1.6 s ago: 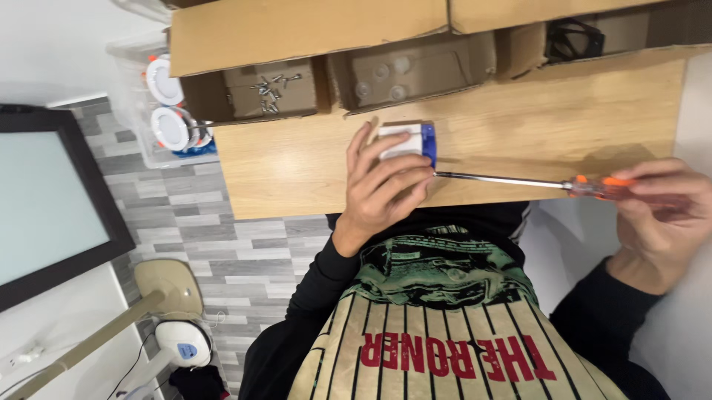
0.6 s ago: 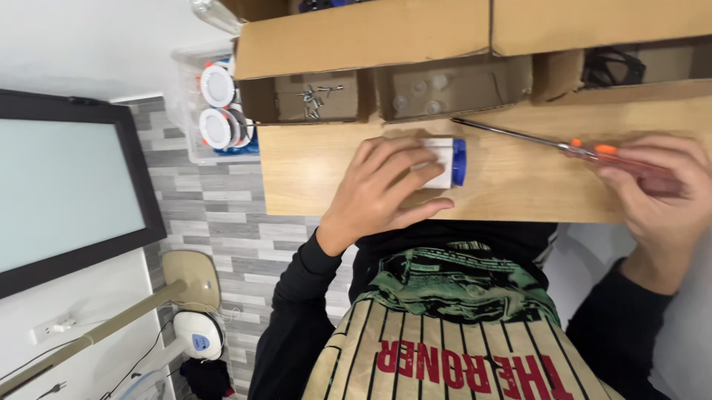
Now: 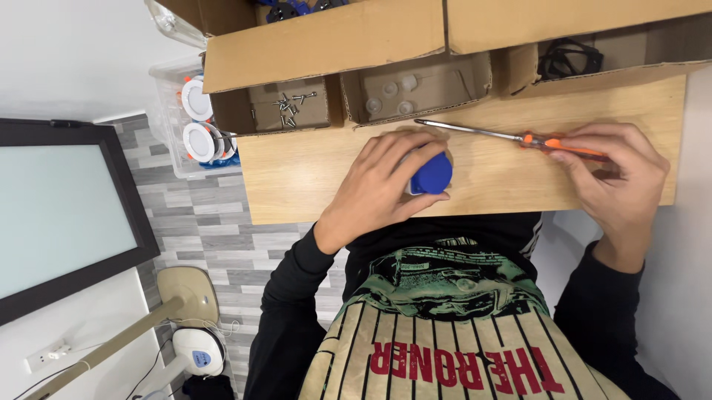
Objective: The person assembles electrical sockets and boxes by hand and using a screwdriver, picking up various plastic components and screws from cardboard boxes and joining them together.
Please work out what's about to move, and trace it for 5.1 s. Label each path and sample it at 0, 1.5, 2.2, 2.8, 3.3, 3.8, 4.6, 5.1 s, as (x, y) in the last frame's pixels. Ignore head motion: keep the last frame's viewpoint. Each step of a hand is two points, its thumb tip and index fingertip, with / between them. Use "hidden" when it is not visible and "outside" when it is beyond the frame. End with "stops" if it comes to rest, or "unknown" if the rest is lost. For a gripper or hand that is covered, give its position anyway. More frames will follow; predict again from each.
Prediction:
orange-handled screwdriver: (523, 139) (542, 137) (542, 137) (520, 144) (510, 144) (571, 103) (552, 60) outside
blue and black socket with flip lid: (432, 173) (454, 193) (411, 166) (58, 335) outside hidden hidden hidden
white plastic socket box: (414, 184) (426, 165) stops
left hand: (448, 197)/(442, 147) (458, 222)/(453, 187) (421, 201)/(392, 161) (212, 364)/(30, 191) outside unknown
right hand: (552, 148)/(564, 141) (472, 174)/(466, 172) (600, 123)/(582, 126) (514, 151)/(522, 133) (483, 144)/(486, 135) (572, 116)/(568, 92) outside/(523, 54) outside

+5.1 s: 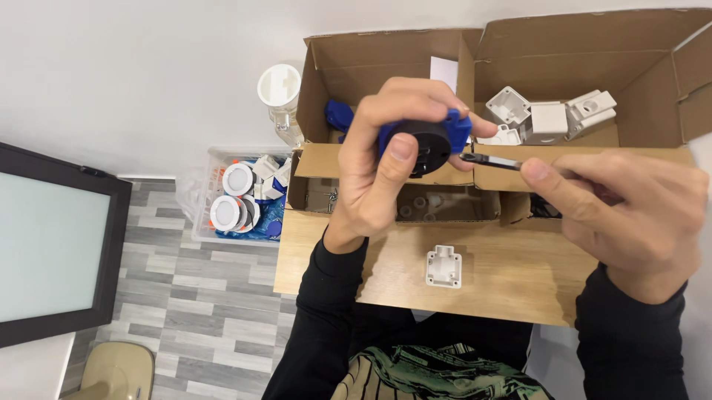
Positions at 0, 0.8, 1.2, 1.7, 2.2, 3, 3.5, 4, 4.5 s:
orange-handled screwdriver: (562, 173) (572, 171) (543, 166) (548, 159) (538, 182) (518, 169) (531, 179) (528, 175) (506, 176)
blue and black socket with flip lid: (428, 142) (454, 151) (427, 142) (409, 134) (425, 157) (418, 142) (403, 146) (422, 137) (415, 136)
left hand: (406, 142)/(444, 117) (426, 141)/(473, 131) (410, 136)/(453, 126) (388, 129)/(420, 113) (391, 146)/(439, 132) (392, 119)/(428, 123) (364, 125)/(415, 122) (393, 105)/(432, 117) (389, 108)/(424, 117)
right hand: (591, 148)/(524, 168) (597, 154)/(514, 165) (547, 146)/(488, 156) (525, 149)/(491, 141) (554, 158)/(480, 170) (520, 152)/(465, 156) (547, 152)/(480, 164) (531, 149)/(461, 162) (515, 167)/(452, 161)

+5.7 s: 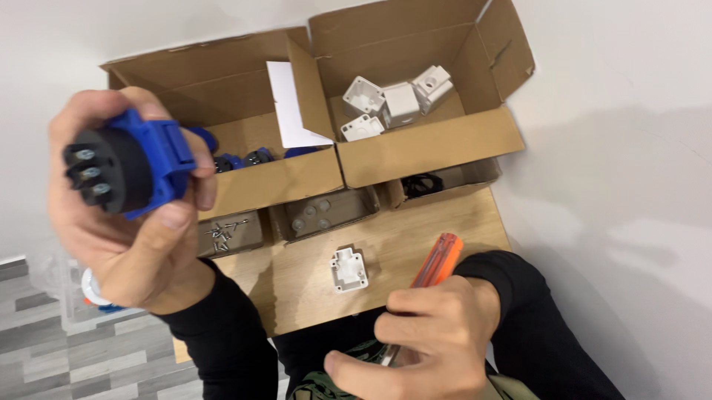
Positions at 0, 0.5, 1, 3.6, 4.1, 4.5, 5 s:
orange-handled screwdriver: (414, 306) (412, 304) (421, 315) (455, 298) (401, 195) (409, 185) (430, 149)
blue and black socket with flip lid: (131, 164) (113, 189) (135, 234) (290, 152) (315, 149) (321, 160) (307, 162)
left hand: (184, 206)/(123, 113) (154, 239)/(94, 130) (171, 272)/(140, 178) (240, 137)/(299, 80) (271, 144)/(322, 101) (265, 151)/(325, 108) (226, 153)/(330, 132)
right hand: (368, 369)/(332, 355) (376, 348)/(317, 381) (401, 352)/(453, 385) (550, 346)/(557, 314) (316, 197)/(342, 125) (330, 187)/(345, 136) (399, 131)/(364, 131)

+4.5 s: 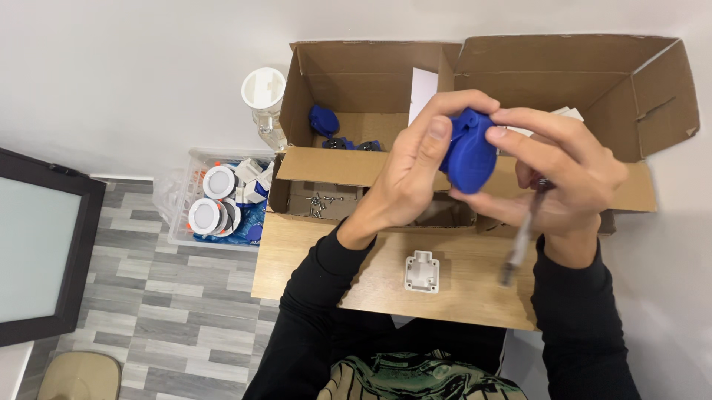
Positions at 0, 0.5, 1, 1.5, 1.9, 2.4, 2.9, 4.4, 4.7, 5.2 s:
orange-handled screwdriver: (538, 196) (572, 168) (573, 151) (576, 184) (541, 234) (521, 235) (563, 203) (563, 202) (555, 206) (561, 201)
blue and black socket with flip lid: (468, 150) (450, 149) (445, 149) (440, 156) (450, 167) (445, 148) (453, 155) (465, 150) (453, 159) (456, 156)
left hand: (445, 124)/(492, 107) (421, 116)/(487, 128) (411, 106)/(483, 128) (400, 117)/(483, 140) (416, 142)/(486, 135) (434, 154)/(476, 112) (463, 172)/(472, 120) (465, 195)/(460, 103) (459, 188)/(461, 121) (461, 186)/(467, 136)
right hand: (458, 179)/(493, 137) (552, 143)/(504, 140) (546, 119)/(524, 158) (545, 154)/(521, 159) (460, 207)/(491, 169) (439, 209)/(475, 165) (517, 175)/(509, 122) (490, 166)/(508, 137) (485, 175)/(500, 156) (509, 168)/(509, 125)

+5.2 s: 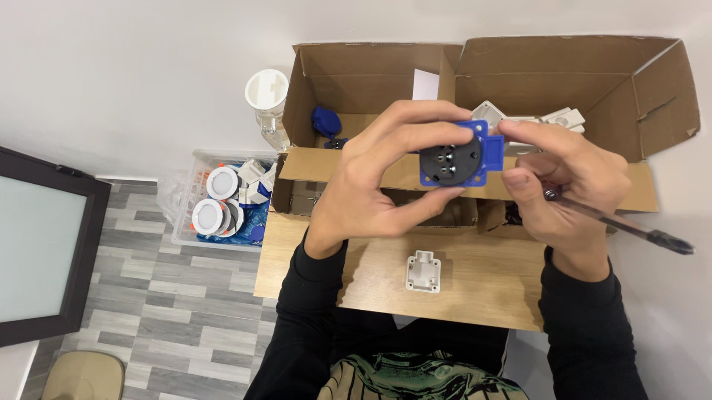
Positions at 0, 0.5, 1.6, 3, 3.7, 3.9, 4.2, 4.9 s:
orange-handled screwdriver: (562, 200) (557, 199) (557, 203) (447, 266) (528, 229) (539, 226) (557, 234) (562, 285)
blue and black socket with flip lid: (457, 154) (458, 163) (372, 112) (336, 131) (317, 137) stops
white plastic socket box: (423, 272) (423, 272) (423, 272) (418, 280) (461, 197) (470, 187) (475, 188) (461, 181)
left hand: (462, 185)/(468, 135) (443, 171)/(476, 138) (416, 134)/(349, 75) (328, 140)/(337, 125) (449, 175)/(461, 125) (463, 196)/(480, 136) (461, 207)/(481, 131) (460, 230)/(439, 126)
right hand: (510, 167)/(510, 125) (503, 160)/(503, 131) (503, 158)/(492, 148) (431, 296)/(417, 261) (474, 246)/(481, 165) (478, 227)/(506, 161) (479, 218)/(522, 167) (460, 252)/(506, 247)

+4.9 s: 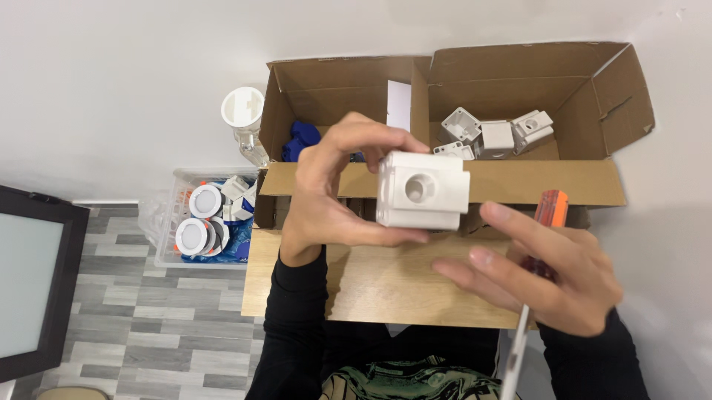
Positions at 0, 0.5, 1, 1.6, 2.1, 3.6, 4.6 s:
orange-handled screwdriver: (533, 283) (549, 296) (556, 305) (579, 304) (527, 258) (499, 250) (499, 254)
white plastic socket box: (422, 191) (389, 166) (384, 177) (394, 181) (398, 188) (417, 200) (417, 201)
left hand: (432, 237)/(401, 138) (413, 190)/(400, 129) (416, 205)/(381, 134) (421, 202)/(395, 144) (425, 195)/(404, 150) (440, 208)/(429, 182) (438, 211)/(426, 180)
right hand: (437, 258)/(477, 250) (463, 311)/(501, 266) (507, 382)/(521, 288) (526, 381)/(531, 286) (483, 261)/(495, 223) (479, 197)/(458, 221) (477, 199)/(458, 218)

